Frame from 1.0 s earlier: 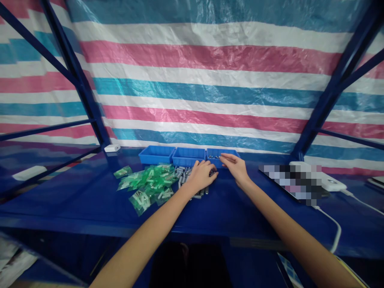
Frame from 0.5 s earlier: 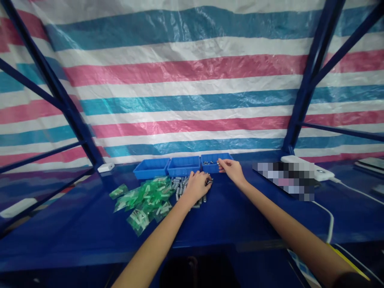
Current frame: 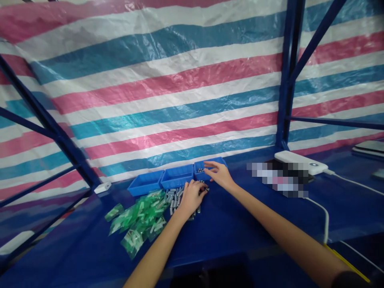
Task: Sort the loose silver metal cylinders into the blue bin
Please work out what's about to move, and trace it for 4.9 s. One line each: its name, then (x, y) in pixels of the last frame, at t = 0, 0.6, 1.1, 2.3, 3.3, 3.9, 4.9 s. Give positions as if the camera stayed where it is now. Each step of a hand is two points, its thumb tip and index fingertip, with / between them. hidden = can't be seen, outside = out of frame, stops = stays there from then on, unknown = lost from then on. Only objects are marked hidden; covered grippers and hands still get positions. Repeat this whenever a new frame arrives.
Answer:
small silver metal cylinder: hidden hidden hidden hidden hidden (207, 185) (203, 176)
left hand: (206, 190)/(208, 188) (199, 175)/(199, 174) (200, 176)/(201, 177) (204, 178)/(203, 176) (201, 184)/(201, 181) (202, 184)/(203, 183) (203, 179)/(204, 178)
right hand: (204, 169)/(203, 163) (200, 183)/(199, 181) (201, 180)/(201, 181) (204, 175)/(203, 176) (205, 183)/(205, 180) (210, 188)/(208, 185) (204, 175)/(201, 174)

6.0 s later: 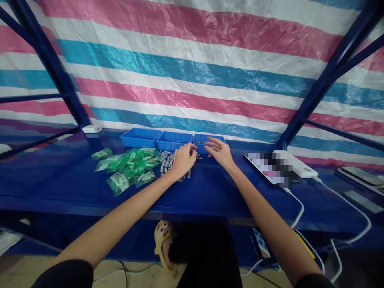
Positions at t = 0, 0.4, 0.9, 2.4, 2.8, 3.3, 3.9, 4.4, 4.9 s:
small silver metal cylinder: hidden (199, 156) (199, 147) (216, 142) (212, 144) hidden hidden hidden hidden
left hand: (194, 151)/(198, 149) (194, 152)/(197, 150) (198, 148)/(198, 155) (197, 161)/(199, 158) (198, 161)/(200, 157) (199, 160)/(201, 156) (192, 151)/(196, 148) (194, 149)/(197, 146) (196, 147)/(197, 143)
right hand: (205, 147)/(206, 139) (202, 161)/(199, 157) (199, 150)/(201, 144) (218, 141)/(214, 140) (213, 143)/(212, 144) (209, 144)/(209, 140) (207, 152)/(204, 149) (207, 150)/(204, 148) (199, 148)/(197, 146)

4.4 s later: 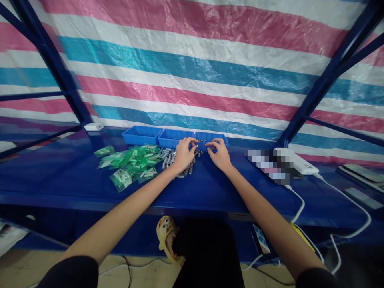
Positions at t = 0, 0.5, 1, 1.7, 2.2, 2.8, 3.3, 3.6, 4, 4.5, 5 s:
small silver metal cylinder: hidden hidden hidden (202, 152) (203, 152) (200, 145) (199, 146) (203, 143) hidden hidden hidden
left hand: (195, 147)/(198, 144) (198, 144)/(198, 141) (200, 152)/(200, 147) (199, 154)/(201, 153) (201, 153)/(200, 154) (200, 144)/(198, 154) (199, 145)/(200, 153) (201, 147)/(203, 153) (200, 152)/(200, 154) (193, 153)/(194, 155) (194, 157)/(195, 158)
right hand: (208, 147)/(205, 145) (200, 146)/(198, 144) (210, 139)/(211, 134) (205, 156)/(201, 153) (205, 155)/(203, 152) (201, 149)/(201, 143) (199, 149)/(200, 143) (203, 143)/(203, 143) (207, 138)/(208, 133) (197, 156)/(194, 152) (197, 156)/(195, 155)

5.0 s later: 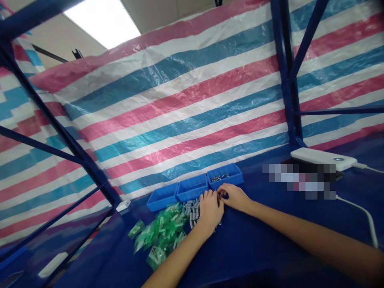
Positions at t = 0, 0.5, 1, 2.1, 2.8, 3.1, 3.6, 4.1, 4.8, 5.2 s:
small silver metal cylinder: hidden (219, 194) (217, 192) (211, 188) (213, 187) (214, 187) (218, 185) (222, 181) hidden hidden
left hand: (219, 199)/(220, 199) (218, 198)/(220, 198) (215, 192)/(217, 196) (209, 187)/(216, 194) (213, 188)/(217, 198) (212, 188)/(215, 196) (220, 199)/(220, 200) (223, 206)/(219, 201) (223, 205)/(220, 207) (219, 199)/(218, 198)
right hand: (222, 197)/(219, 196) (220, 195)/(216, 189) (217, 199)/(213, 188) (212, 194)/(212, 183) (214, 189)/(215, 181) (215, 188)/(216, 182) (218, 185)/(220, 180) (222, 182)/(224, 175) (223, 187)/(221, 186) (223, 195)/(221, 193)

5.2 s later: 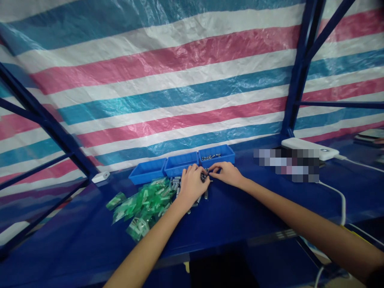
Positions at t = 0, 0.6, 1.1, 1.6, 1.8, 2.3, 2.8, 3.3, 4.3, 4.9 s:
small silver metal cylinder: hidden hidden hidden (210, 182) (209, 180) (207, 168) (206, 167) (204, 164) (212, 160) hidden
left hand: (207, 177)/(206, 176) (202, 175)/(198, 162) (202, 174)/(198, 162) (206, 175)/(206, 176) (205, 173)/(204, 176) (205, 168)/(206, 177) (205, 167)/(208, 176) (203, 165)/(208, 175) (208, 179)/(208, 178) (207, 170)/(208, 168)
right hand: (212, 173)/(209, 172) (214, 168)/(212, 158) (212, 170)/(211, 157) (210, 185)/(211, 183) (209, 182)/(210, 181) (208, 170)/(206, 168) (207, 170)/(205, 167) (206, 168)/(202, 164) (213, 161)/(212, 159) (209, 163)/(205, 163)

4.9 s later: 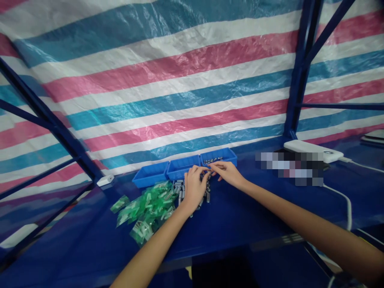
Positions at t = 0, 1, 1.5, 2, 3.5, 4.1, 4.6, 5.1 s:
small silver metal cylinder: hidden hidden hidden hidden (210, 180) (209, 168) stops
left hand: (208, 173)/(210, 172) (209, 171)/(208, 172) (210, 181)/(209, 178) (209, 187)/(210, 184) (209, 184)/(208, 186) (207, 172)/(208, 174) stops
right hand: (211, 167)/(207, 167) (209, 167)/(207, 168) (213, 163)/(211, 164) (213, 164)/(212, 163) (213, 181)/(209, 179) (210, 169)/(208, 166) (208, 173)/(205, 167) (209, 171)/(205, 167)

